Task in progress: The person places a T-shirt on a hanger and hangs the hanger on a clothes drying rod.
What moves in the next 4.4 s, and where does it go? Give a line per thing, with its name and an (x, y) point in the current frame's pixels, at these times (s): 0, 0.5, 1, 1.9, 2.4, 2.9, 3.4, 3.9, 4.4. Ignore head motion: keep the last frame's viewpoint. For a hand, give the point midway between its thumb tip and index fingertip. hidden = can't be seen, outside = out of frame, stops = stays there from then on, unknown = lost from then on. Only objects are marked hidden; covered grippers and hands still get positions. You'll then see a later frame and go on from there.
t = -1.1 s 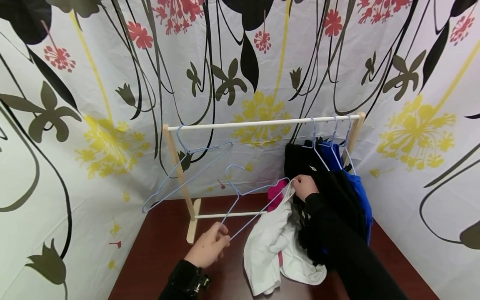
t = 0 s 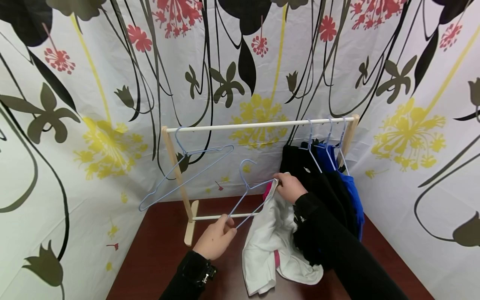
light blue hanger: (251, 195) (253, 190) (258, 193) (264, 195) (272, 188) (272, 190) (269, 185) (269, 185) (262, 190)
left hand: (237, 228) (242, 225) (248, 223) (245, 230) (232, 237) (232, 225) (249, 215) (250, 213) (246, 220)
right hand: (279, 181) (267, 180) (262, 184) (268, 184) (279, 176) (277, 179) (268, 183) (266, 185) (278, 179)

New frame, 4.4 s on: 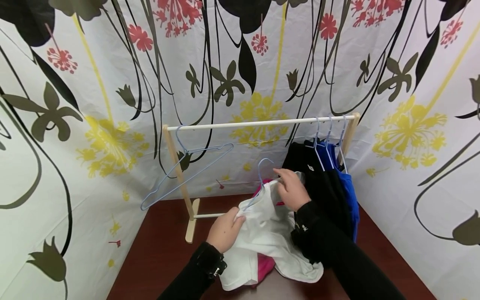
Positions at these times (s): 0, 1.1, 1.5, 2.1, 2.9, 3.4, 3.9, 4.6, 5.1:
white T-shirt: (265, 237) (263, 232) (267, 231) (272, 231) (286, 239) (291, 232) (297, 236) (292, 230) (300, 203)
light blue hanger: (262, 188) (250, 190) (253, 188) (265, 175) (287, 153) (295, 150) (299, 154) stops
left hand: (245, 218) (231, 225) (236, 223) (256, 221) (291, 193) (303, 181) (309, 185) (295, 194) (267, 202)
right hand: (278, 178) (301, 173) (291, 172) (270, 167) (286, 139) (295, 139) (299, 147) (306, 152) (277, 160)

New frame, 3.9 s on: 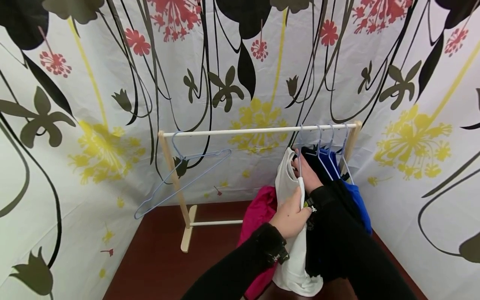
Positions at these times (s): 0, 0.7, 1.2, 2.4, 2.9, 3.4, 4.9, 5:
white T-shirt: (296, 246) (291, 243) (293, 208) stops
light blue hanger: (183, 171) (183, 171) (183, 171) (183, 171) (184, 169) (176, 166) (214, 210) (215, 211)
left hand: (309, 194) (294, 204) (265, 211) (162, 187) (170, 197) (173, 192) (209, 242) (211, 244)
right hand: (298, 154) (306, 160) (276, 169) (272, 226) (272, 225) (272, 225) (245, 209) (245, 210)

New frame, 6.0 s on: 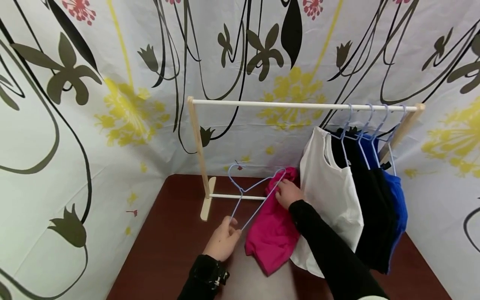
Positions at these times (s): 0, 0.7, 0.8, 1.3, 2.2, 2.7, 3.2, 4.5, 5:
light blue hanger: (247, 197) (245, 195) (246, 195) (250, 197) (253, 201) (251, 199) (255, 198) (266, 190) (276, 191)
left hand: (241, 228) (239, 225) (240, 226) (243, 228) (244, 231) (240, 229) (242, 227) (259, 211) (252, 206)
right hand: (279, 189) (280, 188) (283, 188) (301, 194) (308, 189) (306, 173) (297, 173) (271, 181) (279, 175)

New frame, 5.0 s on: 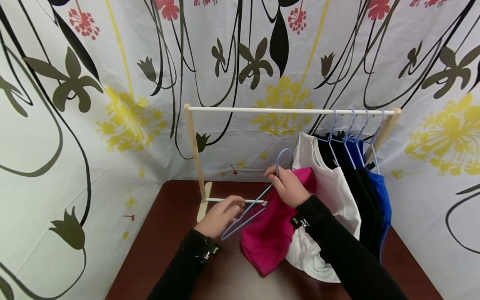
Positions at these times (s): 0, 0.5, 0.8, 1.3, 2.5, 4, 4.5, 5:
pink T-shirt: (270, 228) (270, 229) (272, 229) (264, 229) (267, 228) (264, 219) (273, 224) (277, 223)
light blue hanger: (268, 191) (270, 189) (274, 187) (277, 183) (270, 188) (260, 175) (280, 172) (286, 165)
left hand: (245, 206) (257, 217) (250, 227) (228, 223) (249, 209) (243, 209) (260, 213) (274, 215)
right hand: (270, 176) (274, 174) (278, 173) (282, 172) (273, 183) (286, 168) (285, 160) (288, 148)

